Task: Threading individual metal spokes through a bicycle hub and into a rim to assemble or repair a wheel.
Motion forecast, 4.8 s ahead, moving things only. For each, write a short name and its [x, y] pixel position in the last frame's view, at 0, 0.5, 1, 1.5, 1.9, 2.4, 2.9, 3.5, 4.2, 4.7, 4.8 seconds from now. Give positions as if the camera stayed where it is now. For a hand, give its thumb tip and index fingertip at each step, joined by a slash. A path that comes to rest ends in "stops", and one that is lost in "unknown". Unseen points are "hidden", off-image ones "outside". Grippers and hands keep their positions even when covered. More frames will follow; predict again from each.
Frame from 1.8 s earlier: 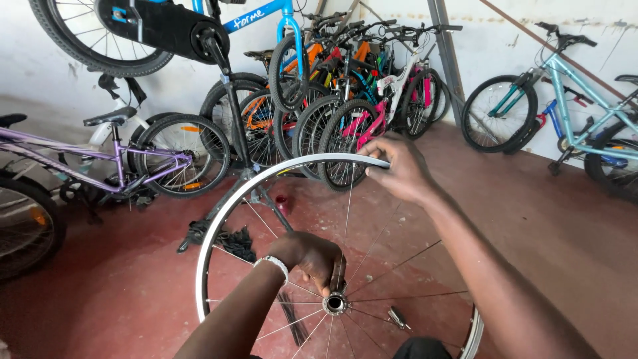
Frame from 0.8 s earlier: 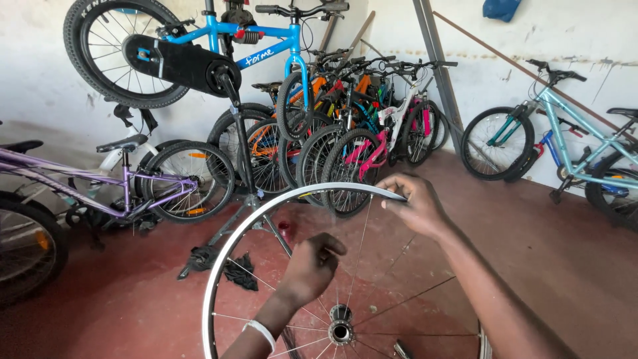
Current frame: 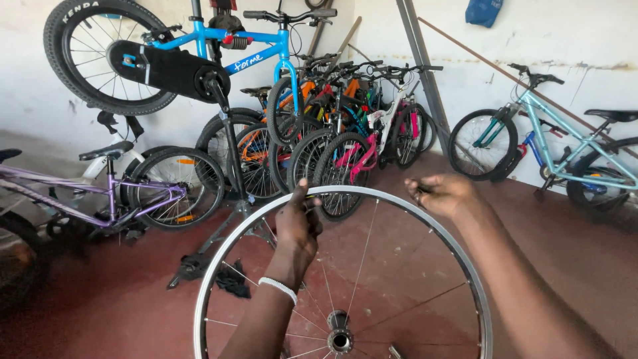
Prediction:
thin metal spoke: [326, 276] [333, 283] stops
left hand: [291, 183]/[306, 195] [317, 182]/[327, 207] [326, 186]/[338, 206] [316, 188]/[335, 205] [321, 186]/[332, 197] [322, 187]/[333, 193] [320, 187]/[331, 191] [321, 188]/[331, 190] [323, 188]/[333, 192] stops
right hand: [383, 197]/[381, 186] [398, 174]/[393, 175] [350, 160]/[343, 159] [342, 172]/[338, 165] [350, 187]/[345, 176] [352, 194]/[346, 189] [360, 192]/[348, 193] [355, 192]/[347, 191] stops

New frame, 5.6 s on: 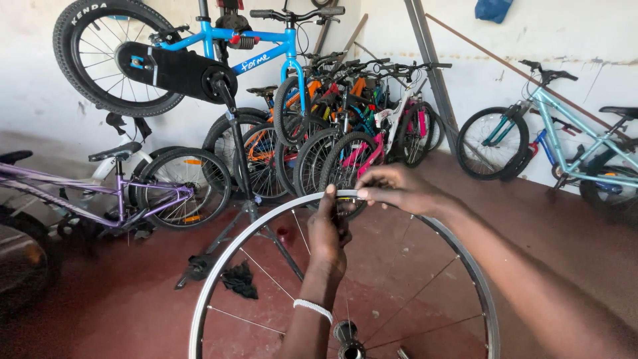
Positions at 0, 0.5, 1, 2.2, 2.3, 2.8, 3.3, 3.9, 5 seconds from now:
left hand: [330, 190]/[345, 204] [349, 214]/[354, 204] [356, 213]/[358, 201] [351, 201]/[354, 207] [348, 202]/[354, 206] [359, 203]/[353, 205] [351, 200]/[354, 209] [357, 202]/[351, 208] [352, 200]/[353, 203]
right hand: [363, 194]/[356, 190] [359, 208]/[354, 194] [363, 206]/[357, 193] [365, 210]/[356, 190] [365, 210]/[356, 190] [362, 210]/[352, 190] [362, 208]/[348, 192] [365, 206]/[356, 187] [358, 208]/[352, 189]

